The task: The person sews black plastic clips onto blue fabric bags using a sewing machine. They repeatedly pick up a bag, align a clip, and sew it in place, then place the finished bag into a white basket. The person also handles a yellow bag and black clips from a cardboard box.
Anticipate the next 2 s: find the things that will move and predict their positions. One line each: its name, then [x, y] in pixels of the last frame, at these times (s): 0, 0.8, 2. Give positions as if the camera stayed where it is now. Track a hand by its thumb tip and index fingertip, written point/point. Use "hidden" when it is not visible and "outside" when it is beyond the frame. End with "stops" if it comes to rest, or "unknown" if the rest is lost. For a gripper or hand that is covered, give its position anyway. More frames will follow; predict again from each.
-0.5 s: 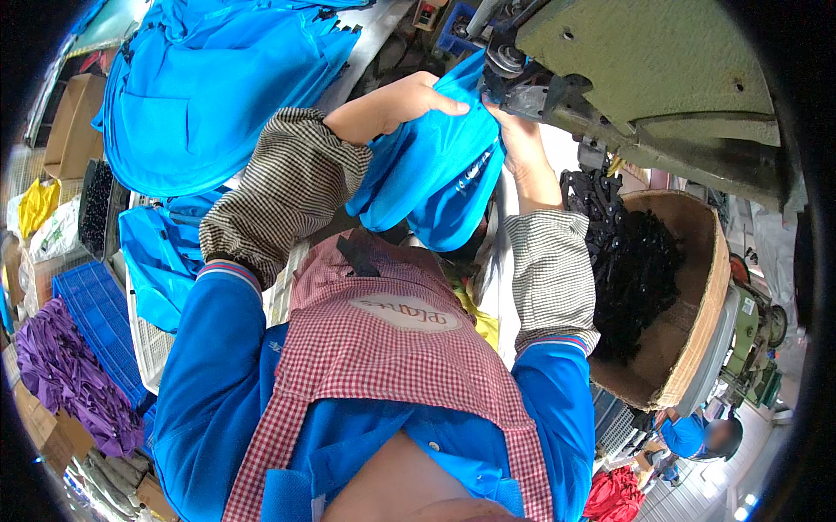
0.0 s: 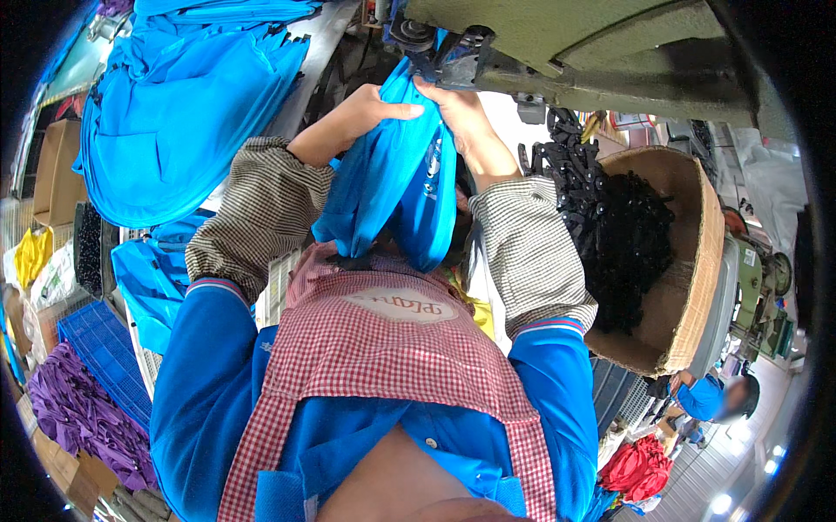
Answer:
blue fabric bag: [393, 175] [401, 155] [398, 158]
left hand: [420, 110]/[422, 111] [417, 109]/[415, 103] [403, 123]/[408, 120]
right hand: [415, 81]/[420, 70] [418, 84]/[423, 71] [487, 127]/[485, 121]

